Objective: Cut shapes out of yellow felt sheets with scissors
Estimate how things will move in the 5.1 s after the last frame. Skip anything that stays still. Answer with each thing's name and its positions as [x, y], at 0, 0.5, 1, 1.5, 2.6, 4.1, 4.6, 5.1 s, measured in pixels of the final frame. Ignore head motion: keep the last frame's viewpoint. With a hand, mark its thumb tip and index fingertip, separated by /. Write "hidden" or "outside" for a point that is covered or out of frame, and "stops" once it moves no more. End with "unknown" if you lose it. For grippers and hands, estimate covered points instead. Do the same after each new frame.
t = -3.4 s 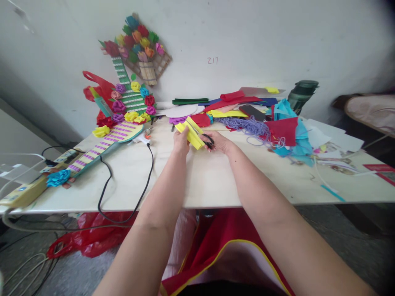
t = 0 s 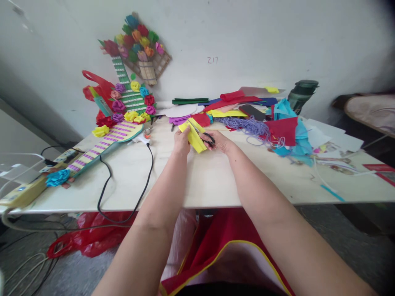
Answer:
black-handled scissors: [204, 137] [204, 137] [205, 137] [204, 137] [209, 134] [237, 137] stops
left hand: [192, 124]/[189, 127] [191, 123]/[189, 126] [194, 124]/[191, 126] [195, 125]/[192, 127] [184, 122]/[185, 128] [191, 126]/[191, 127] [197, 138]/[195, 131] [194, 137]/[193, 130]
right hand: [198, 137]/[204, 141] [197, 136]/[204, 141] [198, 134]/[205, 141] [198, 134]/[203, 141] [203, 133]/[208, 136] [201, 135]/[200, 138] [208, 128]/[206, 130] [214, 127]/[210, 128]

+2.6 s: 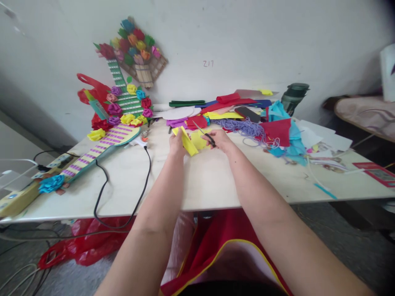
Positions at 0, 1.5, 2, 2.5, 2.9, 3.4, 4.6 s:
black-handled scissors: [206, 136] [235, 140] stops
creased yellow felt sheet: [186, 142] [195, 144] [195, 135] [196, 133] [200, 133] [202, 133] [199, 132]
left hand: [182, 124]/[182, 131] [188, 129]/[188, 130] [194, 140]/[192, 133] [192, 139]/[191, 133] [197, 137]/[197, 131] [197, 135]/[197, 137] [192, 133]/[185, 124]
right hand: [200, 135]/[205, 138] [199, 137]/[197, 140] [205, 130]/[203, 132] [211, 129]/[207, 130] [212, 125]/[210, 130] [211, 128]/[213, 130] [209, 129]/[208, 130]

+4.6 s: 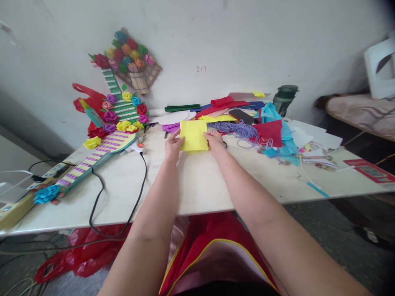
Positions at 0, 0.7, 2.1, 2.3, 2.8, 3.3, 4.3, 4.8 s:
left hand: [186, 137]/[180, 129] [187, 139]/[181, 129] [186, 136]/[182, 140] [184, 134]/[180, 139] [181, 133]/[179, 140] [179, 133]/[181, 137] [179, 133]/[181, 138] [182, 136]/[182, 142]

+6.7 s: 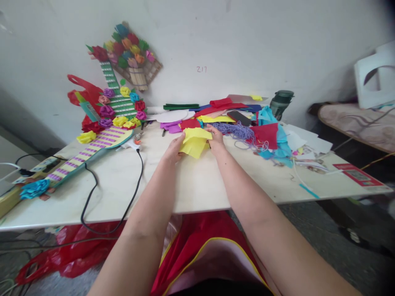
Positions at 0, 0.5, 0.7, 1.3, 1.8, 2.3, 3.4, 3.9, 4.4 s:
creased yellow felt sheet: [195, 141] [179, 137] [174, 136] [172, 136] [187, 135] [196, 144] [198, 146] [198, 149] [198, 149]
yellow felt sheet: hidden [219, 124] [223, 129] [229, 134] [224, 135] stops
left hand: [186, 131]/[189, 138] [176, 134]/[174, 137] [172, 134]/[170, 137] [170, 132]/[168, 136] [183, 129]/[182, 133] [179, 132]/[179, 136] [185, 131]/[184, 134] [191, 138]/[188, 140] [192, 139]/[190, 142]
right hand: [203, 132]/[204, 130] [225, 128]/[227, 125] [229, 133]/[229, 127] [214, 134]/[212, 128] [196, 128]/[192, 132] [201, 137]/[202, 139] [201, 141]/[201, 142] [194, 135]/[191, 136] [196, 139]/[194, 142]

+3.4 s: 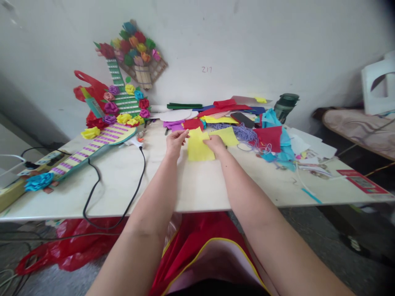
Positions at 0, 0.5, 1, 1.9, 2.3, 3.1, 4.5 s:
creased yellow felt sheet: [200, 146] [201, 149] [201, 149] [201, 149] [201, 149] [201, 149] [196, 138]
yellow felt sheet: [226, 136] [226, 136] [226, 136] [226, 136] [226, 136] [226, 136] [216, 135]
left hand: [189, 130]/[188, 134] [194, 137]/[191, 140] [195, 139]/[192, 142] [194, 138]/[191, 141] [194, 137]/[193, 135] [183, 139]/[181, 143] [188, 138]/[185, 137]
right hand: [203, 141]/[203, 142] [197, 135]/[194, 135] [198, 139]/[196, 142] [197, 135]/[198, 138] [199, 132]/[202, 137] [205, 140]/[212, 143] [218, 124]/[217, 125]

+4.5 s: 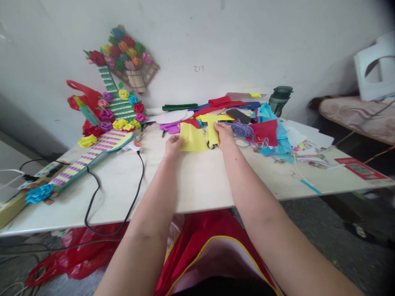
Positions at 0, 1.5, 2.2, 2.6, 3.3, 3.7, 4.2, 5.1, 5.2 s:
creased yellow felt sheet: [192, 138] [196, 139] [197, 139] [197, 141] [195, 142] [195, 142] [195, 144] [189, 146] [188, 146]
yellow felt sheet: [212, 133] [221, 135] stops
left hand: [185, 138]/[182, 138] [187, 141]/[190, 135] [182, 136]/[185, 134] [190, 141]/[189, 135] [185, 143]/[188, 135] [184, 144]/[187, 135] [185, 147]/[186, 137] [184, 147]/[177, 134] [184, 146]/[178, 134]
right hand: [213, 123]/[213, 124] [202, 131]/[204, 130] [204, 130]/[206, 132] [204, 131]/[207, 131] [203, 134]/[206, 131] [201, 137]/[203, 130] [203, 141]/[201, 135] [185, 149]/[182, 141] [186, 151]/[182, 142]

